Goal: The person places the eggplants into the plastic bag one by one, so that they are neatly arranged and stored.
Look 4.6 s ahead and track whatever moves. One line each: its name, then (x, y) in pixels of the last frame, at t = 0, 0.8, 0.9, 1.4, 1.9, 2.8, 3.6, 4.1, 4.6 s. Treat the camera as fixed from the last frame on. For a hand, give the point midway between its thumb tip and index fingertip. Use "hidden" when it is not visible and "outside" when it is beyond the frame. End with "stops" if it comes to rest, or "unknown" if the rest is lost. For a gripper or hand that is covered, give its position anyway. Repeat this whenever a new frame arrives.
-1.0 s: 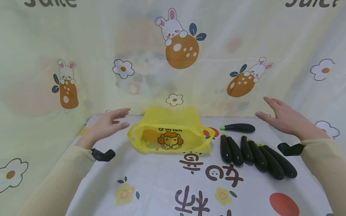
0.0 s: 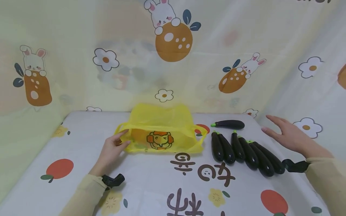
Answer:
dark purple eggplant: (269, 157) (270, 158) (270, 157) (270, 156) (276, 151) (256, 144) (202, 146) (181, 143) (168, 140)
right hand: (266, 122) (270, 152) (271, 152) (272, 151) (279, 147) (261, 140) (203, 140) (185, 139) (174, 139)

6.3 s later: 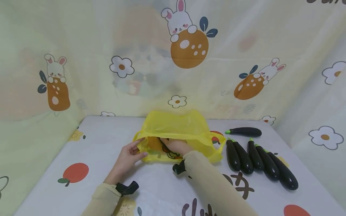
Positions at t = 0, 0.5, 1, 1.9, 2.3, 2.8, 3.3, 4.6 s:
dark purple eggplant: (284, 172) (284, 172) (284, 172) (284, 172) (284, 172) (284, 172) (288, 174) (276, 155)
right hand: (168, 134) (165, 135) (169, 135) (236, 148) (288, 149) (290, 158) (285, 163) (276, 150)

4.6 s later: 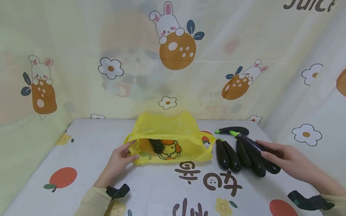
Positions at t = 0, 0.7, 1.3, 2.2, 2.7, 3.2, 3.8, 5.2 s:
dark purple eggplant: (256, 151) (199, 157) (173, 145) (160, 146) stops
right hand: (261, 147) (205, 152) (176, 141) (164, 135) (163, 135) (164, 136) (174, 149) (259, 161)

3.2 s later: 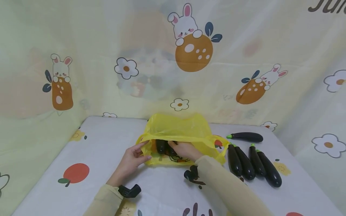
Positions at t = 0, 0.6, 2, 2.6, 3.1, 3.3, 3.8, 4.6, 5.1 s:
dark purple eggplant: (270, 169) (270, 169) (271, 169) (275, 167) (282, 163) (277, 164) (241, 166) (189, 150) (182, 146)
right hand: (175, 138) (186, 152) (274, 169) (282, 168) (290, 165) (289, 166) (254, 166) (199, 150) (188, 145)

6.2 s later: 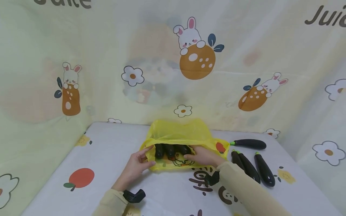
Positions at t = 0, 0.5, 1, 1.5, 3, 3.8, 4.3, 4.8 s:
dark purple eggplant: (264, 170) (264, 170) (264, 170) (264, 170) (270, 161) (234, 166) (215, 165) (201, 155)
right hand: (189, 147) (215, 156) (269, 154) (270, 162) (276, 160) (242, 163) (224, 163) (207, 154)

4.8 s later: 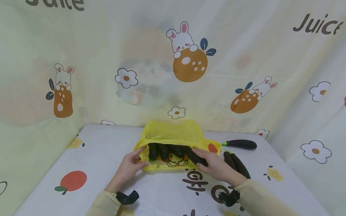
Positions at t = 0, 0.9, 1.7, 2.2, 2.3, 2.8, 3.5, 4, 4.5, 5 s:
dark purple eggplant: (194, 156) (181, 148) (180, 150) (182, 153) stops
dark purple eggplant: (241, 166) (241, 166) (241, 166) (241, 166) (241, 166) (241, 166) (241, 170) (242, 170) (242, 170) (258, 165)
right hand: (199, 155) (186, 146) (183, 147) (191, 155) (200, 155) (263, 142) (244, 161) (244, 162) (245, 161) (261, 157)

